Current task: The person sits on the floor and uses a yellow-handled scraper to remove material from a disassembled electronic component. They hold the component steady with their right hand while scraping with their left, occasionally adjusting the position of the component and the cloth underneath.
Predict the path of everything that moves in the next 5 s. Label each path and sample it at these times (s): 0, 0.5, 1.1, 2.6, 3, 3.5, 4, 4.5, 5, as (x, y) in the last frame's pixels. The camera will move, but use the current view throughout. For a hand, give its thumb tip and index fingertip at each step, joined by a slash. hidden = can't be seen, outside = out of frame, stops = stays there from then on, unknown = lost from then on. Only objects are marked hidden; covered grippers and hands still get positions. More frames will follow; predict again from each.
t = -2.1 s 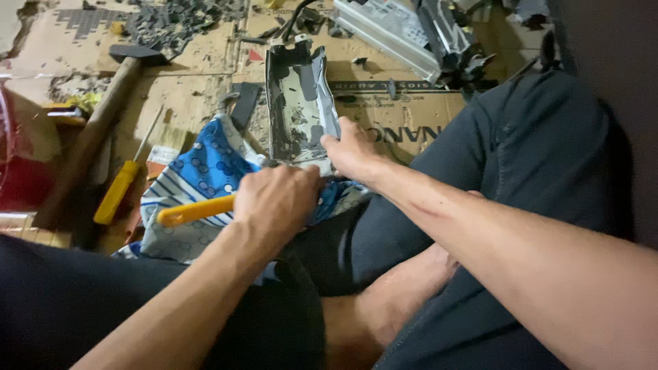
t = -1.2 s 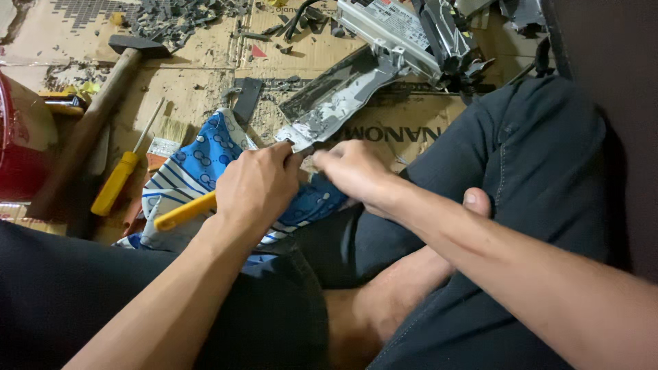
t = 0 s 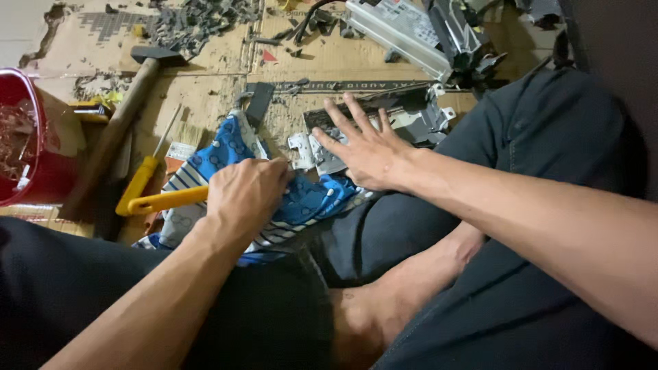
yellow-handled scraper knife: (209, 192) (209, 191) (207, 194) (207, 194) (204, 191) (215, 199) (224, 210) (225, 172) (226, 181)
left hand: (280, 173)/(275, 187) (273, 175)/(273, 183) (268, 170)/(273, 178) (281, 179)/(276, 186) (276, 173)/(272, 178) (288, 170)/(280, 183) (308, 169)/(295, 184) (291, 164)/(285, 173) (286, 168)/(283, 181)

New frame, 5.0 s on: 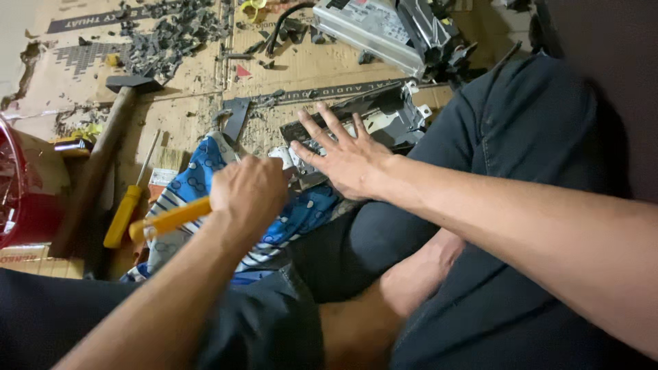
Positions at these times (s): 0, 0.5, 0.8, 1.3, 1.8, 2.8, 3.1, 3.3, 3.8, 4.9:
yellow-handled scraper knife: (211, 205) (215, 227) (218, 206) (223, 207) (224, 212) (227, 221) (221, 212) (205, 205) (197, 218) (188, 208)
left hand: (270, 184)/(269, 197) (287, 174)/(275, 190) (275, 181)/(274, 194) (278, 181)/(278, 193) (286, 175)/(279, 191) (283, 185)/(283, 201) (283, 180)/(275, 192) (281, 170)/(271, 183) (259, 173)/(255, 180) (254, 175)/(254, 179)
right hand: (340, 175)/(296, 145) (337, 179)/(298, 144) (343, 173)/(299, 144) (346, 175)/(299, 146) (346, 174)/(301, 145) (344, 176)/(300, 149) (340, 176)/(300, 147) (322, 186)/(297, 148) (316, 187)/(297, 117) (318, 202)/(297, 126)

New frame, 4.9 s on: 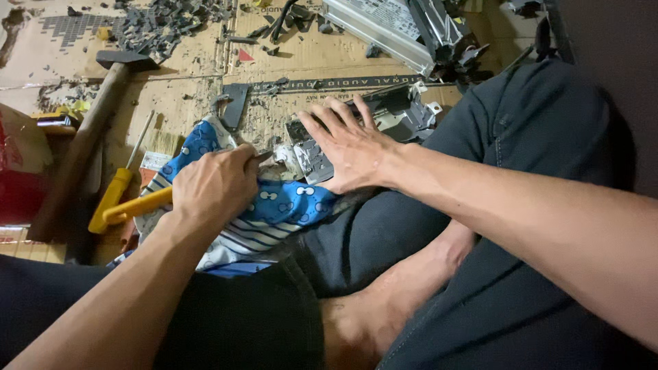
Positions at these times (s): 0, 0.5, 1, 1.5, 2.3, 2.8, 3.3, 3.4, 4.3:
yellow-handled scraper knife: (180, 192) (180, 189) (188, 187) (183, 188) (198, 211) (192, 209) (191, 204) (190, 203) (197, 208)
left hand: (253, 162)/(251, 166) (255, 163)/(251, 171) (266, 164)/(259, 174) (262, 159)/(255, 171) (285, 170)/(274, 183) (274, 164)/(268, 176) (274, 167)/(265, 181) (266, 164)/(263, 177) (273, 166)/(268, 181)
right hand: (317, 194)/(300, 115) (309, 187)/(301, 115) stops

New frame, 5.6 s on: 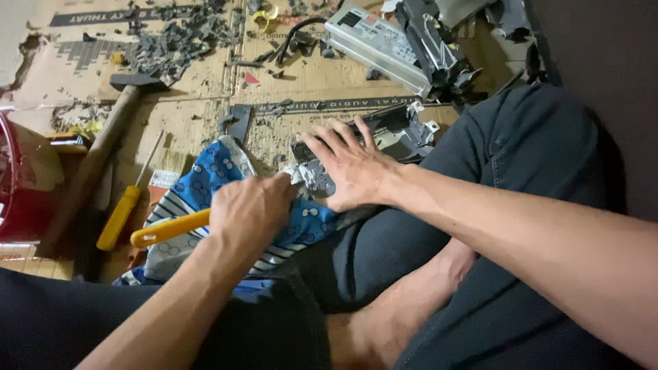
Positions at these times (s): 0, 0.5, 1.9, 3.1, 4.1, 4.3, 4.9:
yellow-handled scraper knife: (211, 216) (211, 246) (393, 329) (355, 280) (298, 277) (267, 250) (264, 260)
open metal component casing: (358, 152) (350, 162) (478, 187) (492, 186) (419, 162) (421, 161) (413, 162)
flattened printed cardboard sheet: (228, 100) (228, 100) (228, 100) (250, 110) (219, 107) (215, 107) (211, 106)
left hand: (284, 187)/(279, 200) (279, 204)/(275, 216) (439, 261)/(433, 276) (346, 201)/(339, 222) (290, 203)/(264, 235) (265, 180)/(241, 211) (249, 195)/(227, 225)
right hand: (312, 203)/(303, 136) (321, 225)/(296, 162) (477, 256)/(422, 202) (480, 240)/(429, 185) (383, 204)/(369, 128) (381, 209)/(370, 131) (379, 211)/(362, 132)

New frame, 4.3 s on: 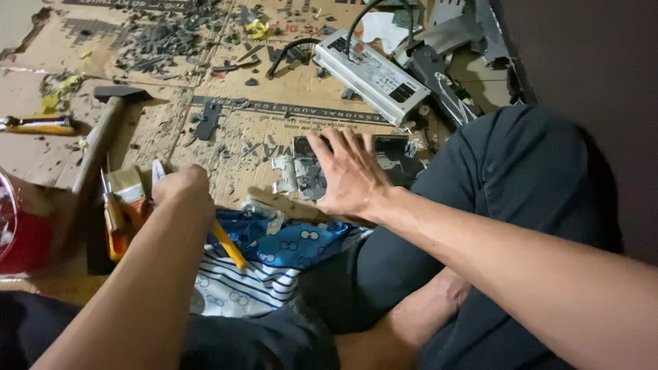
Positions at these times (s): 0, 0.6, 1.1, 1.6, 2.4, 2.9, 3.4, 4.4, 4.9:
yellow-handled scraper knife: (217, 228) (214, 238) (230, 217) (211, 238) (191, 215) (174, 196) (170, 208) (161, 215) (165, 220)
open metal component casing: (352, 166) (346, 167) (344, 167) (344, 168) (320, 156) (310, 159) (315, 160) stops
blue and white patterned cloth: (265, 257) (265, 257) (265, 257) (265, 257) (230, 229) (213, 236) stops
left hand: (226, 164)/(201, 188) (210, 174)/(188, 199) (210, 167)/(190, 196) (202, 177)/(194, 199) (227, 189)/(216, 221) (206, 176)/(220, 168) (230, 183)/(220, 198) (223, 187)/(218, 203) (227, 191)/(224, 205)
right hand: (309, 204)/(309, 131) (307, 205)/(305, 132) (309, 204)/(301, 131) (314, 202)/(300, 131) (266, 194)/(283, 126) (271, 212)/(273, 141) (267, 216)/(270, 142) stops

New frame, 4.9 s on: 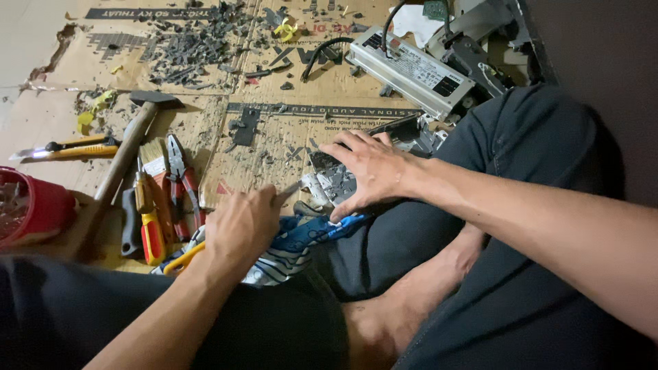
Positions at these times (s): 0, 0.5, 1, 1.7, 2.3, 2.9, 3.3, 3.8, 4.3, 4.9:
yellow-handled scraper knife: (226, 232) (226, 236) (207, 220) (209, 208) (210, 216) (213, 220) stops
open metal component casing: (372, 162) (373, 164) (362, 154) (355, 148) stops
left hand: (284, 199)/(279, 213) (282, 204)/(275, 219) (281, 187)/(270, 202) (288, 196)/(266, 211) (278, 206)/(267, 219) (289, 202)/(273, 219) (284, 195)/(274, 213) stops
right hand: (328, 224)/(323, 150) (329, 224)/(322, 151) (318, 184)/(337, 124) (330, 202)/(324, 125) (330, 203)/(326, 127) (330, 202)/(326, 127) (327, 200)/(329, 128) stops

